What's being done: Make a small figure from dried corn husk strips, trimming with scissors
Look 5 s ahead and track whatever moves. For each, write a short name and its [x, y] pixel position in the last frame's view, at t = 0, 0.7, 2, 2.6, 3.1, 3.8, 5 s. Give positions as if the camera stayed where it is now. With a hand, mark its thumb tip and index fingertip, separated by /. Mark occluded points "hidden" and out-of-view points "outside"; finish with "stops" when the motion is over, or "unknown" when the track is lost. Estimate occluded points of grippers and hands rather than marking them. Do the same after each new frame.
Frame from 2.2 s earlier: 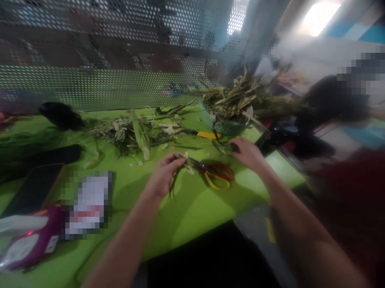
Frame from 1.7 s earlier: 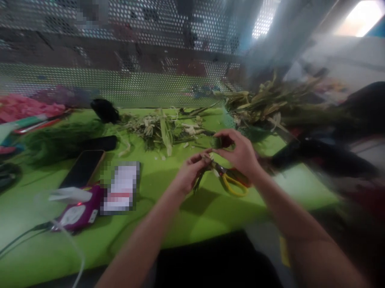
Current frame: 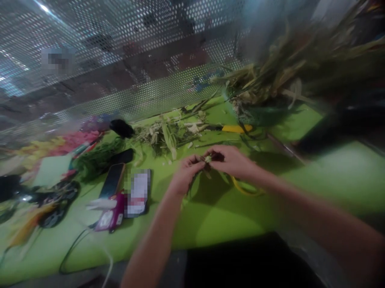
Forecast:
small corn husk figure: [206, 162] [206, 162] [196, 163] [199, 163] [205, 163] [200, 165] [196, 158]
left hand: [206, 164]/[203, 163] [209, 162]/[205, 162] [197, 158]/[194, 159] [206, 161]/[202, 161] [205, 163]/[201, 161] [209, 166]/[206, 165] [197, 154]/[193, 155]
right hand: [212, 164]/[204, 159] [209, 157]/[211, 160] [214, 153]/[214, 156] [209, 164]/[210, 166] [211, 157]/[211, 159] [208, 165]/[207, 170] [216, 152]/[215, 154]

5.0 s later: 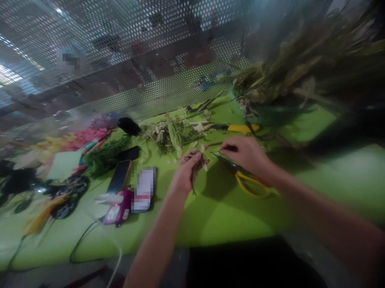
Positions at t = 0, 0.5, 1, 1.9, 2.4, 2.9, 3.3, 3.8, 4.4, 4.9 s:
small corn husk figure: [202, 157] [210, 161] [212, 162] [208, 163] [208, 160] [205, 163] [212, 163] [204, 162] [208, 161] [213, 163]
left hand: [202, 153]/[198, 153] [212, 159]/[207, 159] [214, 160]/[213, 162] [215, 165]/[214, 166] [208, 157]/[205, 158] [212, 164]/[210, 163] [212, 163]/[210, 161] [211, 163]/[209, 162] [209, 158]/[206, 159] [215, 166]/[212, 165]
right hand: [222, 151]/[221, 153] [216, 157]/[215, 156] [217, 156]/[219, 159] [216, 158]/[217, 160] [215, 158]/[215, 161] [216, 161]/[215, 165] [217, 155]/[217, 156] [216, 161]/[214, 166] [215, 159]/[214, 163] [215, 155]/[217, 159]

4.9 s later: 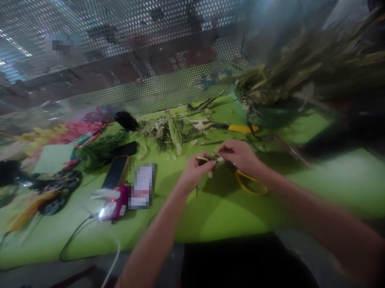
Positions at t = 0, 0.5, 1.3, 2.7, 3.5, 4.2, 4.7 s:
left hand: [216, 163]/[213, 163] [212, 156]/[209, 158] [212, 155]/[210, 157] [205, 152]/[205, 157] [215, 161]/[215, 159] [218, 158]/[214, 160] [217, 157]/[212, 158]

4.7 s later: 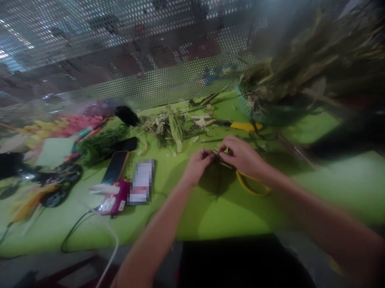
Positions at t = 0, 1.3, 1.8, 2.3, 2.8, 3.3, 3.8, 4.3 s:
left hand: [218, 155]/[212, 156] [212, 155]/[215, 154] [212, 155]/[215, 154] [212, 156]/[214, 154] [212, 155]/[213, 154] [208, 151]/[206, 152] [211, 150]/[206, 152] [212, 149]/[208, 153]
right hand: [222, 153]/[220, 155] [219, 153]/[218, 152] [223, 154]/[217, 152] [223, 150]/[222, 150] [218, 152]/[219, 153] [226, 152]/[228, 154] [227, 149]/[232, 149] [221, 150]/[226, 150]

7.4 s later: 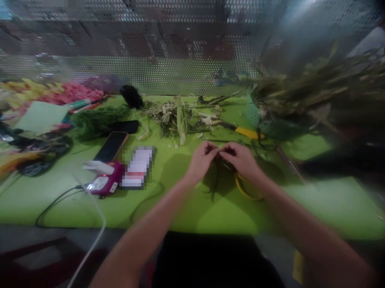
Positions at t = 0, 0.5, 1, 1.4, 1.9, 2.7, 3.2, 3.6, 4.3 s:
left hand: [219, 150]/[216, 150] [220, 150]/[218, 151] [218, 155]/[215, 150] [217, 152]/[219, 152] [219, 156]/[220, 153] [219, 153]/[224, 150] [211, 145]/[211, 146] [212, 144]/[210, 145] [215, 146]/[212, 147]
right hand: [220, 154]/[221, 154] [222, 155]/[221, 155] [222, 153]/[224, 154] [223, 152]/[223, 153] [224, 151]/[225, 152] [222, 151]/[224, 152] [227, 148]/[230, 148] [230, 147]/[233, 149] [224, 148]/[227, 145]

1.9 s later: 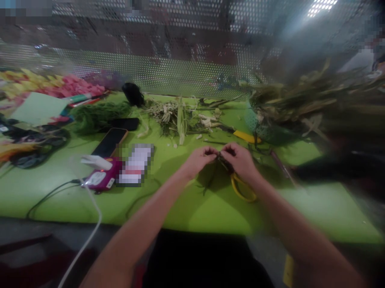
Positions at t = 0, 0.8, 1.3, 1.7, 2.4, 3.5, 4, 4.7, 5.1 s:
small corn husk figure: [218, 158] [219, 157] [215, 150] [216, 152] [215, 154] [217, 153] [215, 152] [209, 146] [205, 142]
scissors with yellow and red handles: [237, 179] [237, 179] [237, 179] [237, 179] [237, 179] [237, 179] [237, 179] [237, 179] [231, 174]
left hand: [217, 157]/[218, 155] [218, 154]/[222, 152] [210, 146]/[210, 147] [211, 145]/[209, 146] [213, 147]/[210, 148] [219, 156]/[217, 154] [218, 155]/[219, 154] [210, 149]/[208, 151] [206, 145]/[205, 148]
right hand: [222, 152]/[223, 153] [220, 153]/[222, 154] [225, 150]/[227, 151] [228, 149]/[231, 151] [223, 150]/[225, 147] [221, 151]/[222, 152] [223, 153]/[219, 149] [233, 148]/[233, 138] [246, 186]/[237, 171]

